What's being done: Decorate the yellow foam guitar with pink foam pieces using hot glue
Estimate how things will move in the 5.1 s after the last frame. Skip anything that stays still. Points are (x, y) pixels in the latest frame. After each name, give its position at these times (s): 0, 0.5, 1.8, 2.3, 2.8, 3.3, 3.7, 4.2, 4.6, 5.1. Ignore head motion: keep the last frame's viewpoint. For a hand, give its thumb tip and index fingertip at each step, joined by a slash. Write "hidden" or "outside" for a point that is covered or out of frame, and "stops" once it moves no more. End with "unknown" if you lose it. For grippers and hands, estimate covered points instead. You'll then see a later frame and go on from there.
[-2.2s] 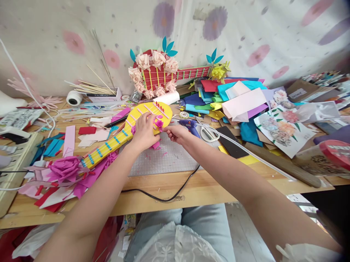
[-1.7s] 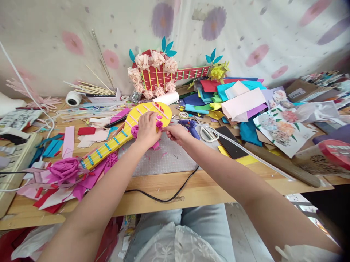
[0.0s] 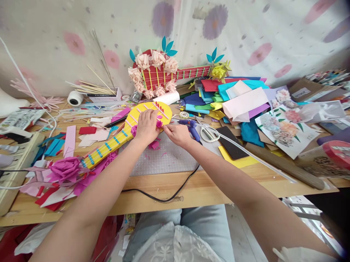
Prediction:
blue hot glue gun: (189, 125) (189, 125) (189, 125) (189, 125) (192, 125) (194, 134) (192, 135) (191, 135) (191, 135) (195, 128)
small pink foam petal: hidden hidden (145, 119) (150, 111) (176, 143) (174, 140) stops
left hand: (157, 127)/(159, 112) (157, 127)/(158, 112) (147, 125)/(144, 117) (151, 115)/(148, 106) (177, 143)/(174, 137) (173, 139)/(170, 135) stops
right hand: (163, 126)/(166, 133) (163, 126)/(166, 133) (187, 132)/(192, 129) (187, 132)/(190, 130) (191, 132)/(193, 129) (192, 140)/(194, 141) (189, 141)/(192, 139) (189, 141)/(191, 138) (188, 140)/(191, 138) (190, 133)/(193, 136)

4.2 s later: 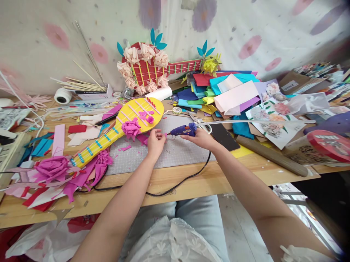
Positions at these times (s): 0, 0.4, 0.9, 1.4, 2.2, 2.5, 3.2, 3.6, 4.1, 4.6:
blue hot glue gun: (183, 130) (183, 130) (186, 123) (182, 119) stops
small pink foam petal: (165, 135) (165, 135) (166, 136) (171, 138) (139, 116) (140, 116) (143, 116) (146, 116) stops
left hand: (165, 134)/(161, 131) (165, 135)/(161, 131) (166, 135)/(161, 130) (169, 138)/(166, 134) (136, 121)/(136, 108) (136, 120)/(135, 103) (143, 123)/(142, 99) (146, 125)/(147, 102) (147, 125)/(149, 103) (149, 124)/(150, 103)
right hand: (181, 136)/(183, 134) (180, 135)/(183, 134) (182, 128)/(185, 131) (178, 122)/(182, 124) (161, 128)/(162, 121) (146, 123)/(143, 107) (151, 121)/(147, 114) (152, 122)/(148, 116) stops

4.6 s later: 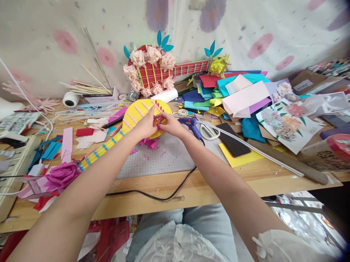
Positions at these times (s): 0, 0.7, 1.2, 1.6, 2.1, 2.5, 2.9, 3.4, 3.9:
small pink foam petal: hidden hidden hidden hidden hidden hidden hidden (159, 117) (176, 139)
left hand: (156, 127)/(157, 106) (153, 119)/(152, 102) (155, 120)/(154, 104) (155, 120)/(153, 105) (148, 113)/(145, 97) (132, 115)/(134, 108) (141, 123)/(137, 121) (159, 122)/(155, 116) (179, 142)/(175, 136)
right hand: (160, 126)/(155, 120) (157, 129)/(154, 115) (157, 129)/(155, 117) (157, 130)/(155, 119) (161, 131)/(159, 120) (186, 135)/(183, 134) (195, 135)/(198, 133) (196, 133)/(199, 130) (193, 133)/(197, 129)

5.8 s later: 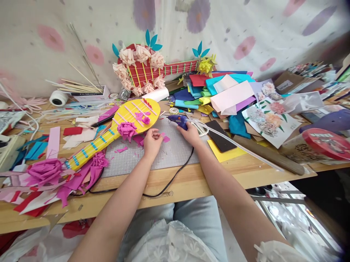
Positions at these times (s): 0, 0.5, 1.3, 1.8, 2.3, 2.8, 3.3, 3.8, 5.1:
blue hot glue gun: (179, 120) (181, 129) (180, 130) (180, 129) (179, 122) stops
small pink foam petal: (162, 135) (160, 134) (160, 133) (161, 133) (163, 133) (167, 124) (161, 125) (158, 124) (147, 114)
left hand: (162, 136)/(158, 131) (160, 134)/(157, 130) (160, 135)/(157, 130) (161, 135)/(157, 130) (163, 134)/(158, 129) (166, 126)/(162, 127) (163, 129)/(160, 128) (160, 127)/(156, 125) (96, 133)/(88, 128)
right hand: (176, 127)/(179, 126) (178, 135)/(180, 135) (178, 136)/(179, 135) (178, 135)/(179, 133) (175, 126)/(180, 127) (181, 130)/(187, 129) (160, 127)/(164, 127) (159, 125)/(160, 126) (151, 125)/(153, 118)

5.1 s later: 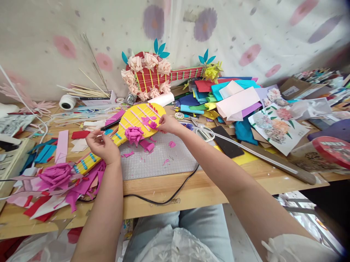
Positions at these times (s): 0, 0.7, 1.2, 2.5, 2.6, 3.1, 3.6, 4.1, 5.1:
blue hot glue gun: (188, 127) (188, 127) (188, 127) (188, 127) (188, 127) (188, 127) (188, 127) (186, 129) (184, 136)
small pink foam petal: (172, 144) (172, 144) (172, 144) (172, 144) (171, 144) (171, 144) (169, 142) (164, 141) (162, 139)
left hand: (105, 137)/(98, 133) (104, 137)/(98, 132) (104, 137)/(97, 132) (166, 150)/(170, 144) (167, 151)/(171, 142) (166, 150)/(170, 138) (169, 144)/(170, 143) (165, 140)/(164, 142) (163, 138)/(162, 142)
right hand: (158, 130)/(160, 123) (159, 124)/(160, 122) (159, 129)/(157, 122) (176, 143)/(175, 143) (175, 144)/(173, 144) (175, 145)/(175, 143) (169, 144)/(171, 142) (187, 137)/(193, 137) (180, 143)/(181, 142)

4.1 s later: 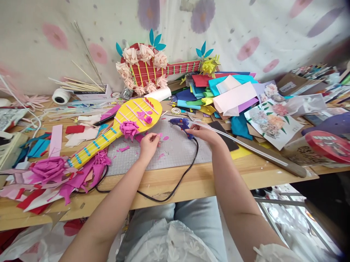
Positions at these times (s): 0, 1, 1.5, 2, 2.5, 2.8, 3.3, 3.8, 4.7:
blue hot glue gun: (182, 124) (179, 131) (178, 131) (178, 130) (180, 128) (182, 124) (184, 125) stops
small pink foam petal: (160, 135) (158, 134) (158, 134) (158, 134) (160, 135) (161, 135) (155, 127) (153, 132) (156, 128)
left hand: (160, 135)/(160, 137) (159, 133)/(158, 136) (160, 133)/(158, 137) (160, 134)/(158, 137) (162, 135)/(160, 137) (162, 135)/(160, 137) (154, 127)/(154, 131) (152, 130)/(150, 133) (152, 132)/(153, 133)
right hand: (183, 131)/(188, 132) (176, 138)/(177, 137) (175, 138)/(177, 137) (176, 137)/(177, 136) (176, 134)/(178, 135) (179, 128)/(182, 130) (182, 132)/(187, 130) (168, 131)/(170, 126) (159, 132)/(159, 125)

